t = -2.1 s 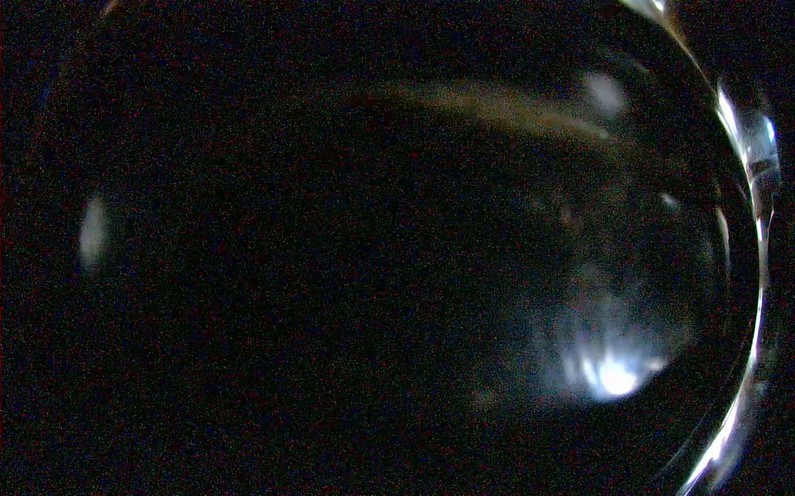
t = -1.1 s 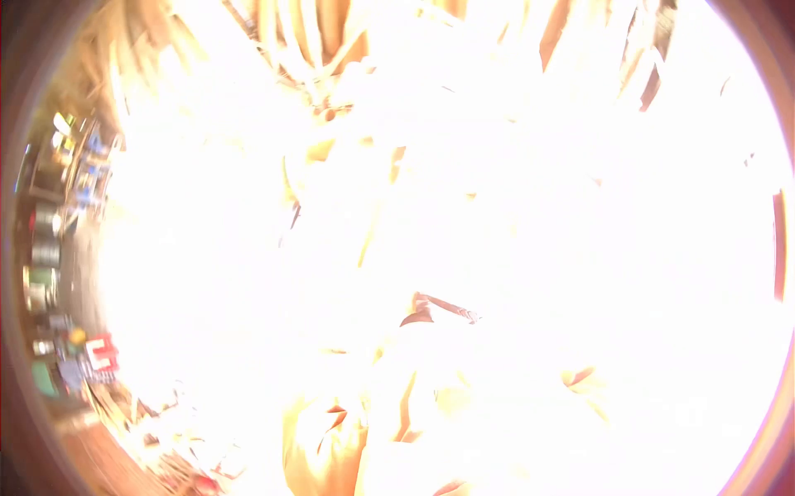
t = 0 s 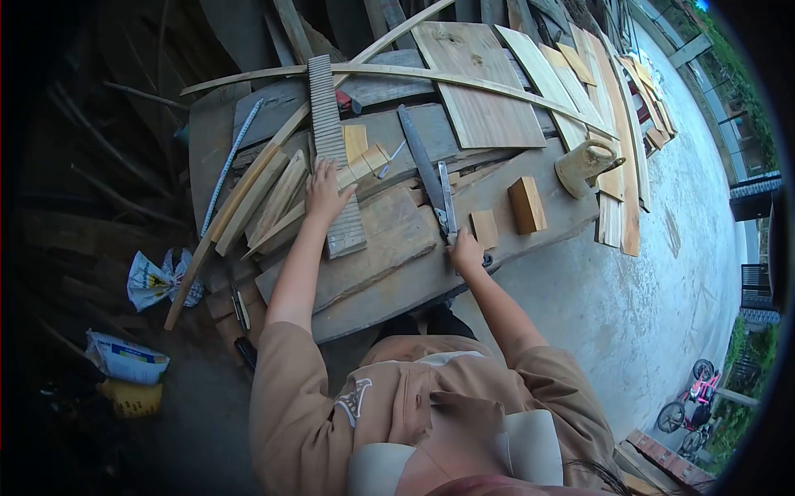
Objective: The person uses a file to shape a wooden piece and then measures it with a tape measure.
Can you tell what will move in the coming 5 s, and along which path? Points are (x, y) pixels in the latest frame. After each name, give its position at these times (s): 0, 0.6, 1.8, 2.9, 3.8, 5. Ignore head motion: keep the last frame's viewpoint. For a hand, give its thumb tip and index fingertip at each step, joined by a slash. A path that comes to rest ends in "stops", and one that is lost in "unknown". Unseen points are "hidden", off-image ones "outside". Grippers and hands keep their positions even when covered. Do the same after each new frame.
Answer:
thin metal file with handle: (447, 202) (420, 175) (373, 182) (363, 158) (378, 173) (358, 141)
tapered wooden piece: (320, 198) (312, 212) (305, 205) (307, 199) (305, 190) (307, 191)
left hand: (351, 187)/(335, 160) (351, 199)/(334, 176) (361, 186)/(347, 161) (363, 186)/(349, 163) (366, 173)/(353, 150) (364, 171)/(348, 150)
right hand: (445, 247)/(462, 236) (443, 221)/(445, 228) (396, 220)/(400, 220) (382, 198)/(384, 202) (399, 210)/(406, 216) (380, 172)/(382, 176)

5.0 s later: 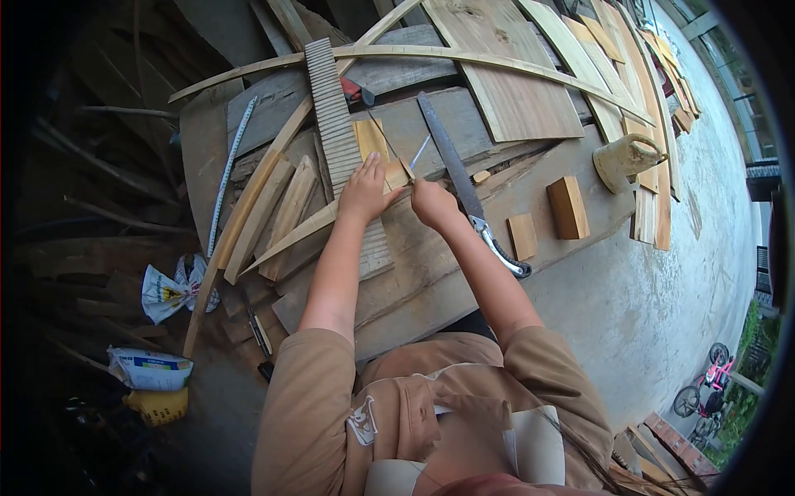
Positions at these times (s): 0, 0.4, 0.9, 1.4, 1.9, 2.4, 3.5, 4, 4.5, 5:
thin metal file with handle: (394, 150) (412, 183) (427, 203) (419, 190) (397, 158) (395, 156) (425, 199) (425, 198) (476, 231) (477, 202)
right hand: (422, 192)/(423, 195) (441, 228)/(445, 232) (454, 248)/(461, 253) (450, 236)/(453, 241) (427, 199)/(428, 203) (423, 194)/(426, 200) (455, 248)/(463, 252) (454, 245)/(461, 248) (496, 280)/(501, 282) (514, 247)/(519, 249)

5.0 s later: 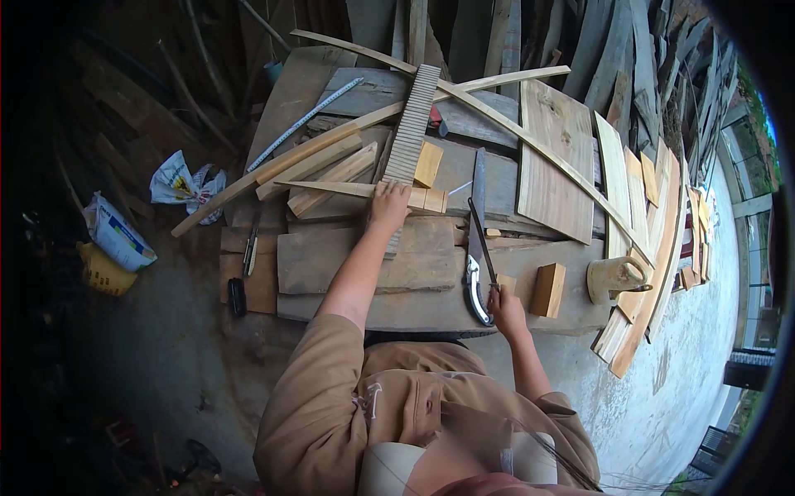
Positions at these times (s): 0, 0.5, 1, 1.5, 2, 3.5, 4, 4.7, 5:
thin metal file with handle: (483, 244) (476, 231) (477, 218) (492, 221) (500, 222) (505, 229) (502, 219) (509, 239) (511, 244)
tapered wooden piece: (365, 191) (364, 191) (364, 189) (365, 191) (366, 202) (363, 214) (356, 227) (379, 213) (384, 208)
left hand: (409, 210)/(407, 188) (405, 202)/(404, 191) (416, 195)/(405, 180) (413, 195)/(405, 180) (414, 211)/(409, 191) (378, 219)/(372, 202) (366, 239)/(353, 220) (337, 253)/(327, 247) (335, 256)/(328, 246)
right hand: (494, 291)/(496, 296) (495, 272)/(497, 278) (494, 260)/(496, 265) (505, 261)/(505, 267) (508, 257)/(511, 264) (512, 270)/(522, 256) (497, 256)/(507, 241) (498, 299)/(504, 292) (498, 316)/(506, 307)

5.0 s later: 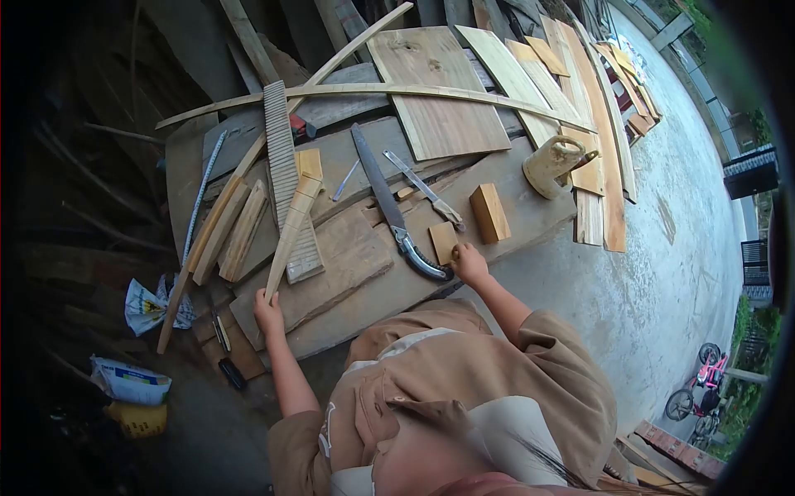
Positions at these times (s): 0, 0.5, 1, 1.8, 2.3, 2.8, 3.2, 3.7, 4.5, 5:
thin metal file with handle: (425, 191) (424, 186) (415, 184) (349, 169) (301, 167) (305, 166) (317, 162) (313, 165) (301, 174) (303, 176)
tapered wooden piece: (292, 229) (284, 239) (291, 227) (276, 255) (266, 261) (263, 255) (266, 251) (268, 247) stops
left hand: (276, 294)/(266, 290) (280, 307)/(262, 296) (290, 260)/(266, 247) (293, 222)/(272, 204) (296, 226)/(276, 215) (314, 216)/(291, 200) (318, 207)/(295, 192) stops
right hand: (453, 263)/(456, 251) (454, 220)/(456, 209) (441, 210)/(449, 205) (384, 200)/(388, 207) (335, 199)/(337, 204) (334, 196)/(338, 202) (346, 194)/(351, 199) (343, 194)/(353, 195) (331, 200)/(338, 198) (336, 204)/(344, 204)

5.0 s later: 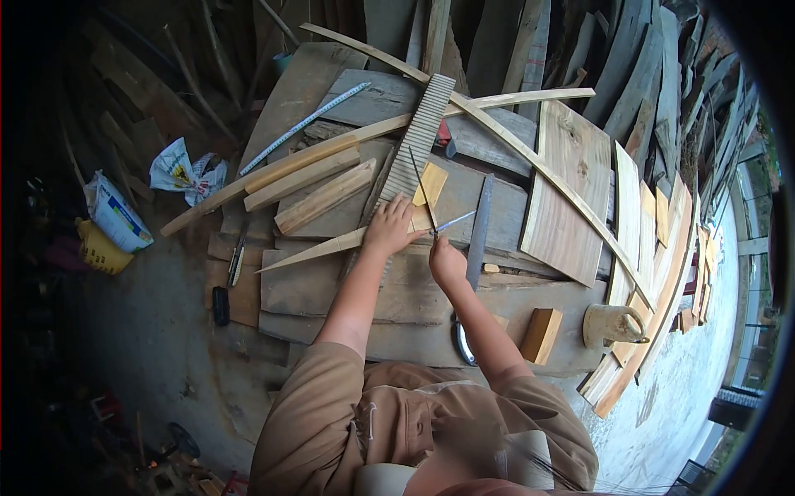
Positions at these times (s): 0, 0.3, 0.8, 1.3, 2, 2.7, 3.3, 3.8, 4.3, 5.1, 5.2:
thin metal file with handle: (424, 193) (426, 195) (435, 207) (438, 208) (435, 205) (434, 201) (432, 199) (417, 214) (417, 214) (419, 251) (422, 262)
tapered wooden piece: (352, 239) (352, 238) (350, 228) (349, 221) (349, 221) (349, 221) (343, 219) (328, 242) stops
long ridged wooden beam: (405, 172) (405, 172) (405, 172) (410, 168) (408, 162) (391, 155) (389, 167) stops
right hand: (436, 244)/(441, 247) (436, 246)/(442, 248) (432, 255)/(437, 260) (428, 258)/(433, 264) (431, 253)/(436, 261) (428, 247)/(434, 253) (428, 246)/(435, 252) (417, 262)/(424, 268) (414, 264)/(421, 268) (417, 298)/(424, 306) (421, 310)/(426, 317)

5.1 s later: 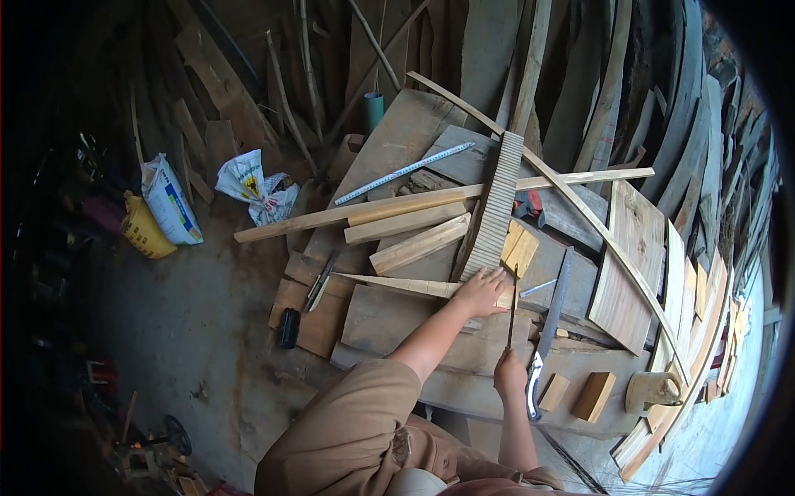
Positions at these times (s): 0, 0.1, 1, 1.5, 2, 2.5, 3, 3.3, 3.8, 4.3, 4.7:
thin metal file with handle: (513, 310) (513, 320) (514, 290) (514, 292) (514, 326) (513, 286) (513, 285) (513, 330) (514, 293) (513, 312) (513, 311)
right hand: (505, 352)/(508, 360) (506, 364)/(507, 371) (509, 331)/(511, 338) (511, 334)/(513, 342) (510, 372)/(512, 378) (512, 330)/(514, 337) (513, 331)/(513, 338) (511, 379)/(513, 382) (510, 338)/(511, 343) (507, 352)/(513, 356) (507, 353)/(509, 358)

